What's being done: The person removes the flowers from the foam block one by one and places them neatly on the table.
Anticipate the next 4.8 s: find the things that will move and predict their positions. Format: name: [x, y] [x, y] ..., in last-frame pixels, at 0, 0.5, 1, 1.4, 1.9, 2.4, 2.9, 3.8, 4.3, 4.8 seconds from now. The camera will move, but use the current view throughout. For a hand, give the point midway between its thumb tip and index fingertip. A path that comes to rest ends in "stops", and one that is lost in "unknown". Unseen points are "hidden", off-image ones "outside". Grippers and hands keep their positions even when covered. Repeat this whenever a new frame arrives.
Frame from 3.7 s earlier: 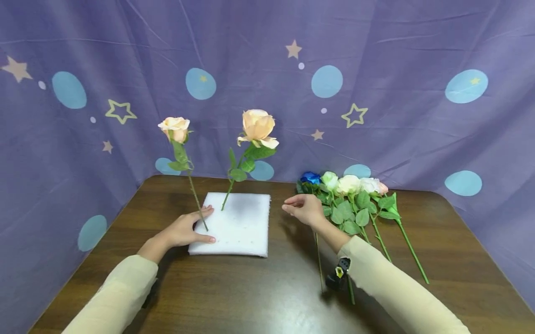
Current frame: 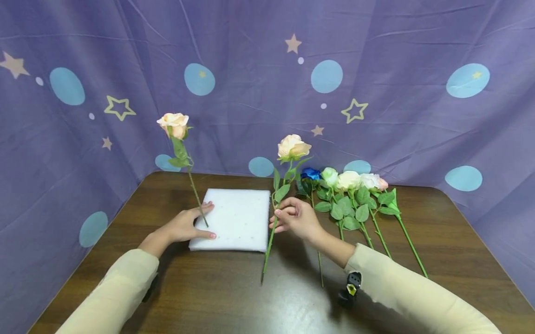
large peach rose: [283, 188] [288, 201] [293, 211] [295, 208] [295, 208] [293, 207] [291, 201] stops
small pale peach rose: [186, 162] [186, 162] [186, 162] [186, 162] [186, 162] [186, 162] [186, 162] [186, 162] [148, 175] [191, 204]
right hand: [269, 213] [279, 226] [288, 232] [288, 230] [291, 226] [287, 221] [253, 216] [185, 210] [175, 216] [184, 222]

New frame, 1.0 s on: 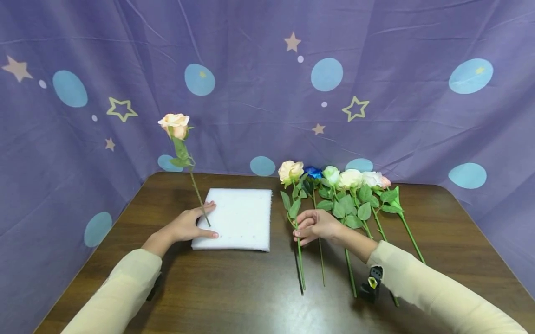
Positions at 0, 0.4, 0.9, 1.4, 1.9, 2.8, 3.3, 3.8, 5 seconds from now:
small pale peach rose: [188, 163] [188, 163] [188, 163] [188, 163] [188, 163] [188, 163] [147, 175] [190, 203] [203, 171]
right hand: [289, 231] [290, 229] [292, 225] [288, 220] [254, 215] [187, 210] [177, 215] [186, 222] [194, 199]

